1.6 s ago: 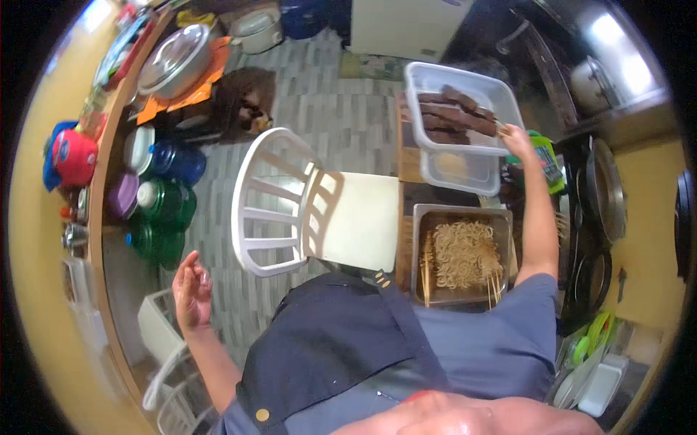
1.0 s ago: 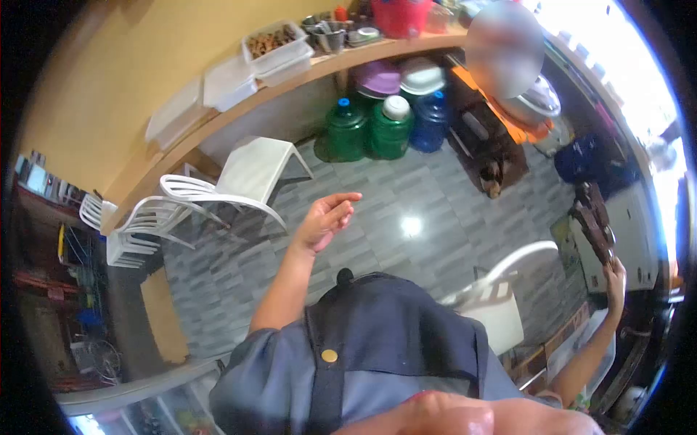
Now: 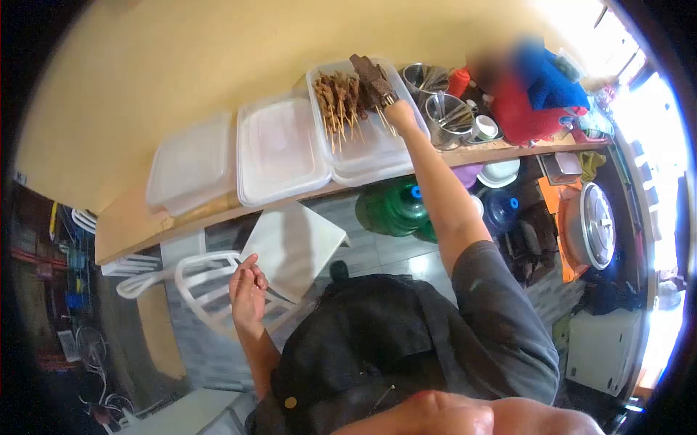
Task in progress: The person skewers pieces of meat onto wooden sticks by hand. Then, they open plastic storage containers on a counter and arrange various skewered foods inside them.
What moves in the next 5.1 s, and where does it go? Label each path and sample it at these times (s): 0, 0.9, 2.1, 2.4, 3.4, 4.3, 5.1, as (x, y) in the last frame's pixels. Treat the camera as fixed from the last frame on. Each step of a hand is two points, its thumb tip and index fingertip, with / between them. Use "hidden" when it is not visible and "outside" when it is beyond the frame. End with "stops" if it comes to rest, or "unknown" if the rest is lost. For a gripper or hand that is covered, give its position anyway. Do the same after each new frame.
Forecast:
bunch of dark brown cube skewers: (372, 79) (358, 77) (371, 74) (372, 79) stops
left hand: (247, 271)/(255, 258) (244, 160)/(254, 153) stops
right hand: (389, 109)/(393, 112) (374, 101)/(379, 103) (382, 104)/(384, 109) (384, 107)/(387, 114) (381, 119)/(382, 119) (372, 115)/(372, 116) (373, 121)/(374, 121)

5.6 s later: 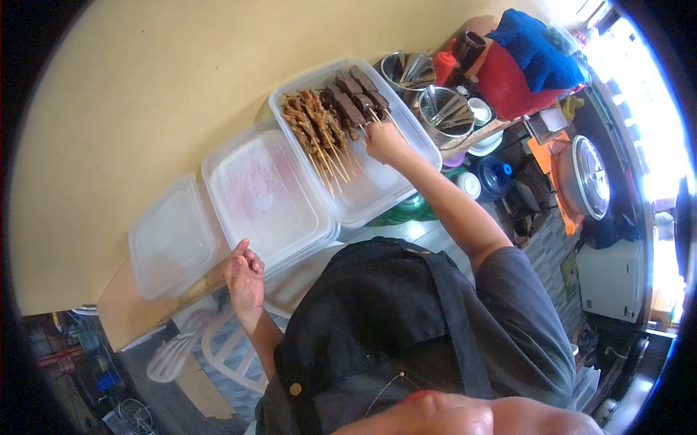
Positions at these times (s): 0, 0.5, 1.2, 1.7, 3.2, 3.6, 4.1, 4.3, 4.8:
bunch of light brown meat skewers: (314, 122) (314, 122) (314, 122) (314, 122) (314, 122) (313, 123) (313, 125) (318, 129) (443, 258)
right hand: (373, 140)/(372, 140) (369, 144)/(370, 142) (370, 144)/(368, 143) (365, 144)/(367, 148) (350, 149)/(353, 146) (333, 145)/(344, 147) (332, 154)/(331, 152) (335, 154)/(339, 151) (492, 332)/(496, 325)

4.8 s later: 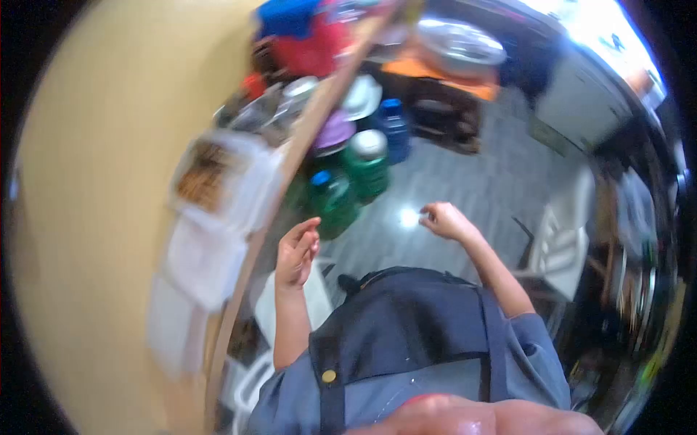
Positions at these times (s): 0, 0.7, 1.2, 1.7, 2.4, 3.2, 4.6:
bunch of dark brown cube skewers: hidden (640, 206) (640, 206) (640, 206) (643, 209) (645, 185) (196, 166)
left hand: (311, 237)/(316, 223) (619, 228)/(616, 227) (637, 245)/(632, 242) (634, 256)/(629, 252) (637, 258)/(632, 253) (571, 341)/(566, 328) (200, 338)/(201, 327)
right hand: (423, 221)/(424, 212) (627, 274)/(625, 272) (654, 232)/(654, 229) (640, 219)/(638, 217) (651, 223)/(651, 219) (655, 209)/(654, 206) (208, 178)/(215, 171)

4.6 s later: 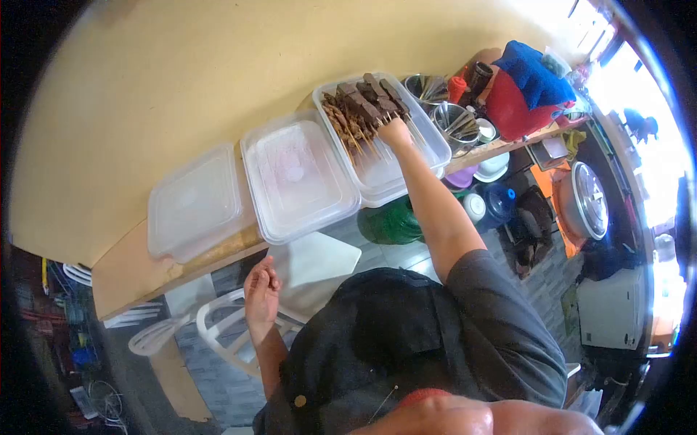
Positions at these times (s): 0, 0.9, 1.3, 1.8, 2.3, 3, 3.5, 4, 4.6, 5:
bunch of dark brown cube skewers: (368, 101) (371, 103) (377, 101) (375, 100) (375, 102) (382, 99) stops
left hand: (263, 274)/(268, 260) (276, 223)/(284, 211) (276, 218)/(284, 206) (269, 223)/(275, 212) (268, 224)/(274, 213) (266, 221)/(274, 209) (262, 224)/(269, 213) (262, 217)/(269, 206) stops
right hand: (381, 128)/(389, 128) (382, 135)/(384, 135) (413, 114)/(415, 113) (393, 130)/(393, 132) (382, 136)/(385, 137) (403, 113)/(405, 114) (382, 137)/(384, 140) (378, 137)/(378, 141) (380, 143)/(385, 149) (369, 136)/(373, 138)

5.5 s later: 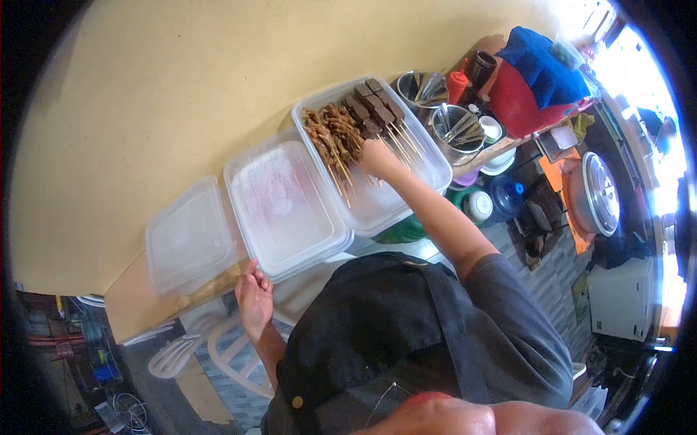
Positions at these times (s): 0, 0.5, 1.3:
right hand: (364, 160)/(368, 162) (348, 163)/(354, 169) (340, 176)/(346, 179)

